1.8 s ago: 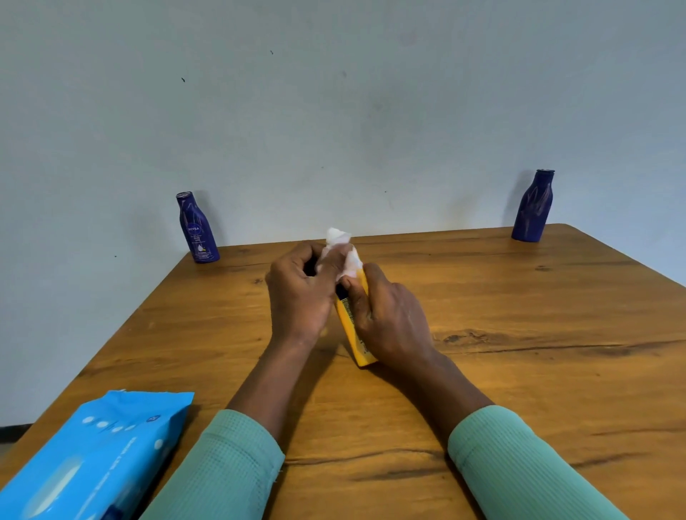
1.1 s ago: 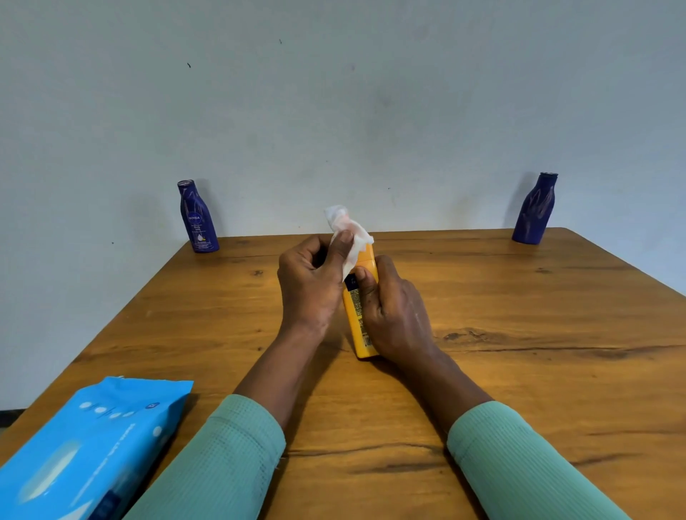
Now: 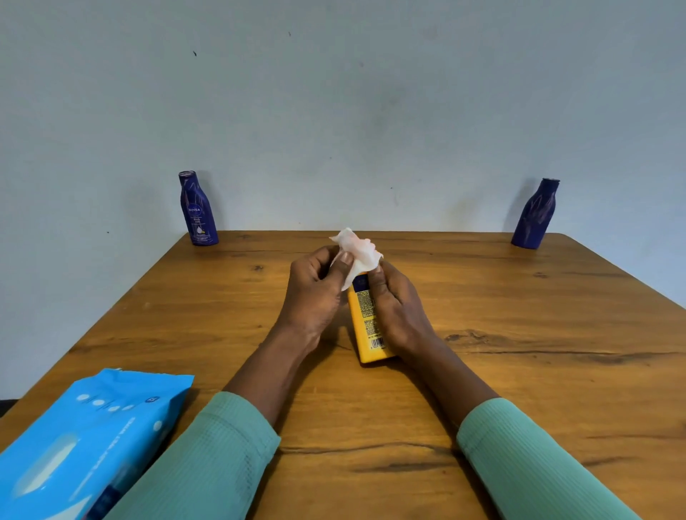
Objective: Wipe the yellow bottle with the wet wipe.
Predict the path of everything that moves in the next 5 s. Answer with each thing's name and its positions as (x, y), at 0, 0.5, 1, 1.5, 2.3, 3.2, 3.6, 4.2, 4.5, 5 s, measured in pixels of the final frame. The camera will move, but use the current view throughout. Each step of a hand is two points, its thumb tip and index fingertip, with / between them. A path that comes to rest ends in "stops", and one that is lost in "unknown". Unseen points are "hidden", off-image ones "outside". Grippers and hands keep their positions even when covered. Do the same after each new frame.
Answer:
yellow lotion bottle: (368, 308) (376, 306) (366, 303) (388, 283) (364, 311) (376, 301) (403, 282) (427, 283) stops
white wet wipe: (357, 256) (362, 259) (340, 246) (397, 282) (353, 254) (356, 273) (400, 296) (423, 300) (413, 297) (412, 297)
left hand: (349, 251)/(362, 248) (361, 261)/(357, 246) (330, 249)/(333, 249) (396, 288)/(398, 282) (350, 252)/(349, 256) (361, 270)/(353, 275) (401, 298)/(389, 290) (405, 302)/(407, 284) (396, 298)/(396, 286) (402, 299)/(401, 281)
right hand: (370, 261)/(354, 274) (381, 264)/(364, 272) (339, 284)/(355, 270) (405, 248)/(363, 270) (366, 257)/(339, 291) (390, 251)/(358, 266) (429, 246)/(381, 268) (443, 258)/(405, 275) (429, 253)/(389, 277) (432, 246)/(382, 284)

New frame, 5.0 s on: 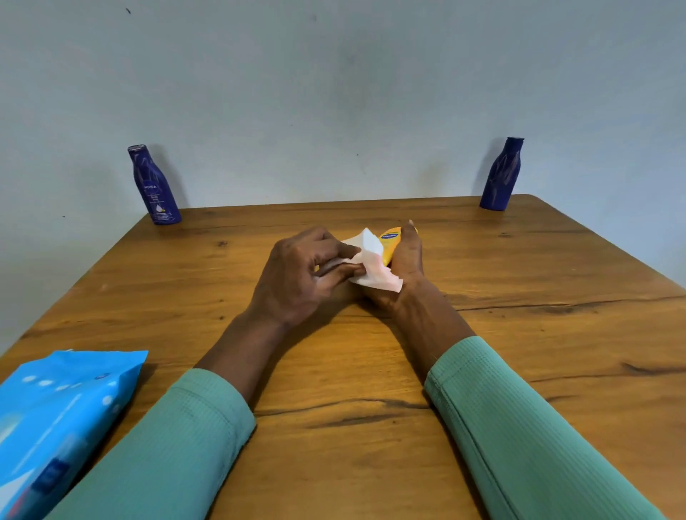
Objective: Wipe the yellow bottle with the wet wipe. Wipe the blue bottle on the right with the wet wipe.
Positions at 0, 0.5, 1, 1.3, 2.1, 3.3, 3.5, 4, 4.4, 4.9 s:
yellow lotion bottle: (386, 251) (379, 246) (363, 240) (353, 246) (341, 177) stops
white wet wipe: (369, 262) (363, 253) (332, 234) (309, 237) (258, 227) (413, 233) (431, 246) (429, 244) (380, 215) (365, 243)
dark blue bottle: (502, 175) (502, 175) (502, 175) (502, 175) (502, 175) (502, 175) (502, 175) (507, 167) (464, 202) (408, 227)
left hand: (359, 264)/(358, 246) (357, 265)/(358, 237) (325, 230)/(322, 242) (309, 235)/(308, 261) (246, 216)/(265, 226) (409, 231)/(402, 243) (427, 240)/(418, 251) (425, 240)/(415, 248) (381, 220)/(373, 203) (377, 246)/(360, 244)
right hand: (391, 211)/(346, 253) (392, 205)/(347, 243) (361, 210)/(329, 233) (345, 212)/(336, 231) (344, 171)/(351, 151) (473, 203)/(496, 188) (486, 197)/(520, 190) (497, 184)/(514, 173) (451, 213)/(459, 212) (402, 237)/(402, 236)

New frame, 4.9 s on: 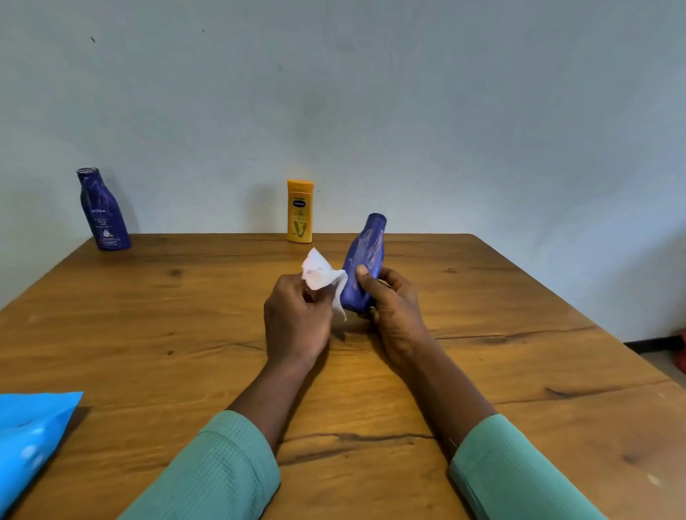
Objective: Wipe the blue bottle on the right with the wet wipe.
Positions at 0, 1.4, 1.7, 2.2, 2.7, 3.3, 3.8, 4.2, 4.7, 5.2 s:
white wet wipe: (323, 277) (348, 266) (347, 256) (337, 256) (364, 286) (351, 272) (318, 264) (355, 272) stops
dark blue bottle: (363, 263) (363, 257) (354, 278) (344, 292) (345, 295) (349, 296) (332, 296) stops
left hand: (334, 280)/(318, 278) (349, 286)/(350, 259) (355, 296)/(359, 273) (331, 276)/(334, 267) (344, 298)/(354, 280) (346, 290)/(347, 276) (317, 272)/(310, 264) (357, 280)/(353, 280) (361, 286)/(354, 288) (351, 288)/(352, 275)
right hand: (357, 272)/(358, 271) (356, 269)/(347, 261) (365, 272)/(344, 272) (331, 301)/(333, 293) (336, 315)/(341, 297) (345, 310)/(353, 286) (337, 317)/(347, 283) (336, 320)/(347, 293) (343, 320)/(347, 299) (341, 314)/(347, 290)

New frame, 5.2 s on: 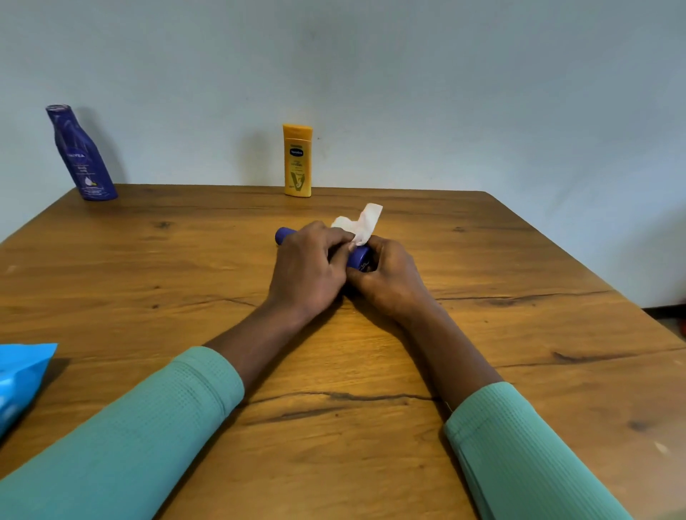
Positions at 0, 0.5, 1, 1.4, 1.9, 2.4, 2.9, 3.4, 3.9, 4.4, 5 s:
white wet wipe: (359, 226) (312, 217) (304, 221) (359, 244) (350, 245) (329, 234) (295, 204) (299, 197) (348, 215) (363, 228) (346, 220)
dark blue bottle: (333, 250) (330, 250) (323, 250) (331, 252) (337, 252) (336, 251) (321, 230) (321, 231) (327, 211) (345, 214) (368, 230)
left hand: (349, 243)/(351, 230) (313, 240)/(314, 219) (300, 230)/(301, 216) (344, 260)/(353, 245) (337, 261)/(344, 247) (328, 251)/(327, 234) (300, 219)/(295, 198) (293, 205)/(290, 186) (335, 230)/(336, 202) (356, 249)/(356, 224) (355, 231)/(353, 220)
right hand: (338, 271)/(345, 246) (333, 276)/(348, 234) (332, 279)/(347, 237) (332, 278)/(346, 263) (332, 277)/(348, 248) (337, 279)/(345, 244) (347, 246)/(338, 240) (350, 236)/(332, 234) (353, 233)/(333, 237) (364, 233)/(342, 237) (381, 225)/(356, 244)

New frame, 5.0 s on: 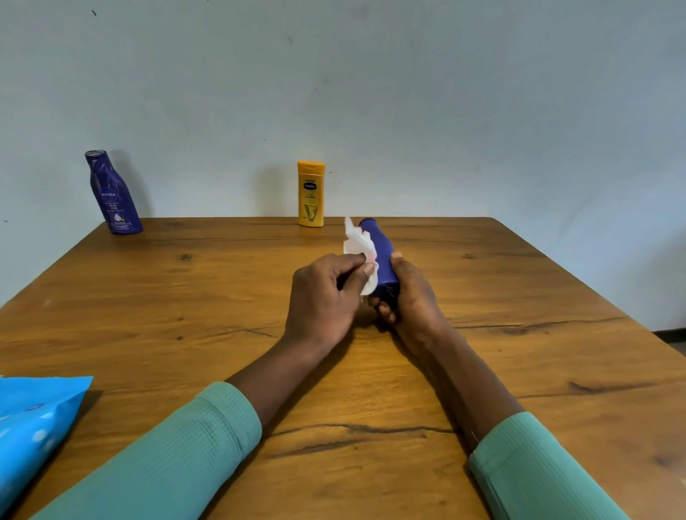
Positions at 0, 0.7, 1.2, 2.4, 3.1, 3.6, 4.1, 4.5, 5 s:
white wet wipe: (360, 253) (306, 236) (303, 272) (309, 246) (314, 247) (325, 248) (312, 259) (311, 254) (315, 245)
dark blue bottle: (381, 261) (344, 269) (327, 301) (328, 283) (336, 291) (360, 296) (349, 293) (341, 281) (342, 278)
left hand: (369, 264)/(367, 253) (310, 237)/(308, 229) (304, 250)/(302, 266) (297, 222)/(304, 254) (297, 224)/(305, 259) (309, 230)/(327, 242) (319, 234)/(337, 244) (324, 234)/(332, 238) (326, 229)/(335, 234)
right hand: (393, 257)/(369, 274) (360, 263)/(344, 275) (336, 295)/(324, 282) (320, 295)/(329, 269) (334, 286)/(330, 285) (356, 266)/(330, 288) (334, 287)/(339, 259) (326, 292)/(342, 250) (326, 294)/(343, 247)

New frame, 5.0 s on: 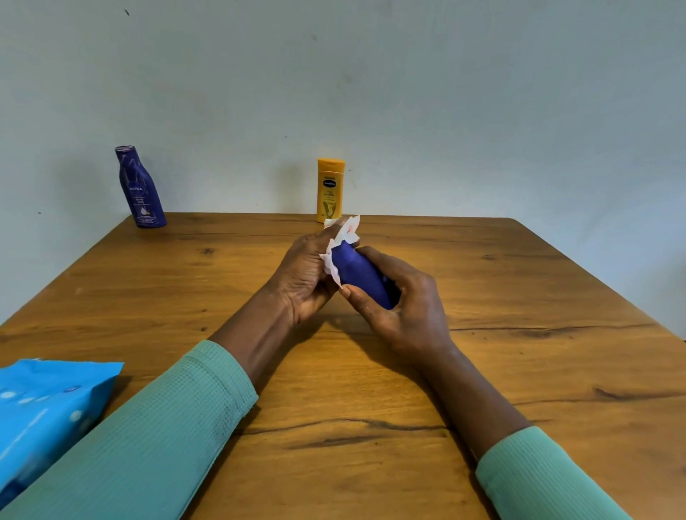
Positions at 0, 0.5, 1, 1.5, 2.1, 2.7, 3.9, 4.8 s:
white wet wipe: (338, 241) (376, 254) (353, 247) (364, 269) (344, 282) (362, 292) (351, 274) (330, 270)
dark blue bottle: (363, 274) (390, 277) (385, 266) (386, 276) (371, 290) (400, 294) (370, 278) (392, 251)
left hand: (349, 226)/(357, 231) (381, 227)/(392, 244) (355, 236)/(370, 228) (367, 243)/(375, 243) (336, 256)/(332, 267) (362, 282)/(355, 272) (343, 265)/(344, 246) (333, 250)/(331, 243)
right hand: (348, 290)/(365, 244) (372, 288)/(373, 261) (370, 289)/(372, 253) (373, 294)/(370, 260) (349, 297)/(354, 270) (367, 297)/(378, 274) (358, 288)/(365, 263) (363, 253)/(390, 237)

